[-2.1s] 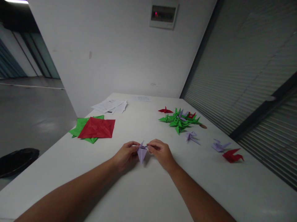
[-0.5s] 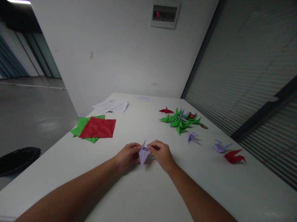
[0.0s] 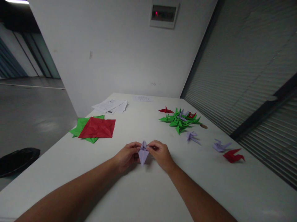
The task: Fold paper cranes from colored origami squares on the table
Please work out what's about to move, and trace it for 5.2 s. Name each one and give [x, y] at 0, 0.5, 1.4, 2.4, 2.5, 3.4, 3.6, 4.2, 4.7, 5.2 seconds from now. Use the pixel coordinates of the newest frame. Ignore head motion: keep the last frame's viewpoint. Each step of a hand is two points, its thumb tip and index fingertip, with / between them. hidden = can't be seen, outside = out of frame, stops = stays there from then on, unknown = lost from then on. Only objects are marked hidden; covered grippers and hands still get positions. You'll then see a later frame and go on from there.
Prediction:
left hand: [143, 148]/[142, 148] [142, 146]/[142, 143] [142, 160]/[142, 142] [142, 156]/[143, 149] [142, 156]/[143, 149] [139, 156]/[142, 151] [139, 156]/[142, 151] [140, 158]/[143, 149] [138, 157]/[140, 148] [137, 154]/[140, 153]
right hand: [147, 147]/[147, 148] [149, 145]/[149, 147] [150, 156]/[147, 141] [146, 157]/[143, 144] [147, 157]/[143, 143] [148, 156]/[143, 146] [148, 156]/[143, 146] [148, 158]/[143, 146] [147, 158]/[144, 145] [147, 156]/[144, 147]

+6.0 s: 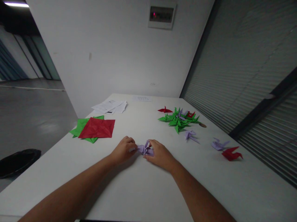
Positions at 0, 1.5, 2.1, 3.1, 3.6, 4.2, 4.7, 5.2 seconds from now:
purple paper crane: [145, 149] [151, 149] [166, 139] [177, 133] [183, 132] stops
red origami square: [98, 128] [98, 128] [98, 128] [98, 128] [98, 128] [98, 128] [100, 128] [105, 127]
left hand: [136, 150]/[138, 150] [134, 151]/[140, 150] [135, 151]/[139, 150] [135, 153]/[140, 152] [134, 153]/[139, 153] [120, 138]/[123, 135] [94, 129]/[85, 128] [93, 124]/[89, 120]
right hand: [146, 157]/[146, 146] [153, 148]/[152, 147] [168, 139]/[168, 139] [179, 134]/[179, 135] [185, 131]/[186, 132] [165, 131]/[168, 127] [152, 144]/[152, 143] [155, 144]/[155, 143]

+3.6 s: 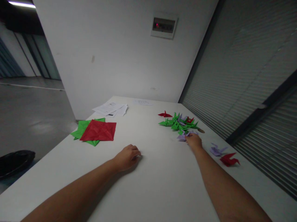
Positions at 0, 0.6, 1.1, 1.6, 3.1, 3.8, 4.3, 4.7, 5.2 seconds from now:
red origami square: [99, 131] [99, 131] [101, 131] [107, 130] [142, 147] [142, 159] [142, 159] [143, 154] [142, 155]
left hand: [137, 158]/[141, 158] [123, 142]/[126, 139] [96, 132]/[87, 131] [96, 127]/[92, 123] [127, 139]/[124, 135] [122, 155]/[128, 160] [131, 159]/[136, 155] [129, 149]/[134, 148] [132, 154]/[137, 155]
right hand: [185, 136]/[186, 137] [167, 136]/[170, 132] [154, 149]/[154, 147] [156, 149]/[156, 148] [155, 144]/[154, 143] [162, 160]/[154, 159] [154, 156]/[153, 153] [154, 160]/[153, 153] [152, 162]/[150, 157]

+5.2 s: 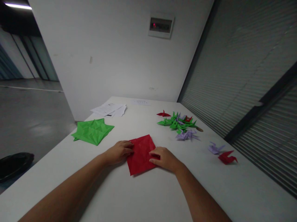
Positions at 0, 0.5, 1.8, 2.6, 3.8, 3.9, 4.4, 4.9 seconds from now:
red origami square: [141, 154] [141, 157] [140, 153] [141, 153] [142, 155] [142, 156] [143, 158] [141, 148]
left hand: [131, 154]/[136, 154] [129, 148]/[127, 142] [127, 148]/[124, 144] [126, 148]/[125, 146] [130, 144]/[129, 133] [129, 145]/[130, 136] [127, 145]/[130, 137] [125, 142]/[126, 140]
right hand: [150, 161]/[148, 156] [156, 148]/[157, 150] [154, 153]/[157, 151] [151, 152]/[152, 149] [151, 153]/[151, 150] [151, 154]/[151, 151] [152, 150]/[153, 147] [156, 147]/[161, 146]

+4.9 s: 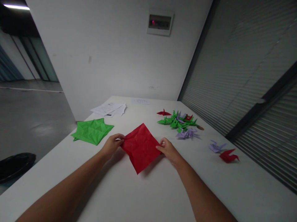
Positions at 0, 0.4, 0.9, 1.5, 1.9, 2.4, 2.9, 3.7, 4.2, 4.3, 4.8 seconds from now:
red origami square: [141, 147] [142, 146] [141, 146] [141, 145] [141, 147] [141, 148] [142, 149] [141, 153] [141, 156] stops
left hand: [125, 141]/[126, 140] [128, 142]/[127, 136] [126, 143]/[126, 137] [126, 142]/[127, 138] [125, 141]/[126, 138] [125, 139]/[124, 139] [124, 137]/[123, 138] [127, 141]/[123, 139] [123, 146]/[123, 144] [123, 145]/[126, 144] [135, 158]/[138, 158]
right hand: [156, 146]/[161, 145] [157, 144]/[163, 144] [157, 147]/[157, 141] [158, 143]/[157, 139] [159, 142]/[157, 141] [160, 140]/[159, 141] [161, 140]/[159, 140] [156, 143]/[158, 145] [158, 149]/[158, 150] stops

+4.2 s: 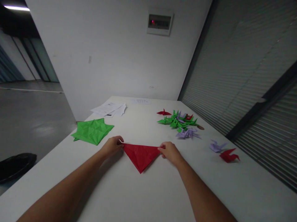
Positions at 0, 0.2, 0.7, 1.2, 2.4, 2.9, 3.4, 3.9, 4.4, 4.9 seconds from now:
left hand: [123, 146]/[123, 144] [124, 145]/[126, 144] [136, 158]/[138, 158] unknown
right hand: [158, 148]/[159, 150] [158, 149]/[158, 151] [158, 150]/[159, 150] [143, 153]/[140, 146] [143, 156]/[150, 144] [153, 149]/[158, 141] [144, 164]/[140, 157] [143, 170]/[140, 157] [146, 173]/[143, 148] [148, 172]/[145, 149]

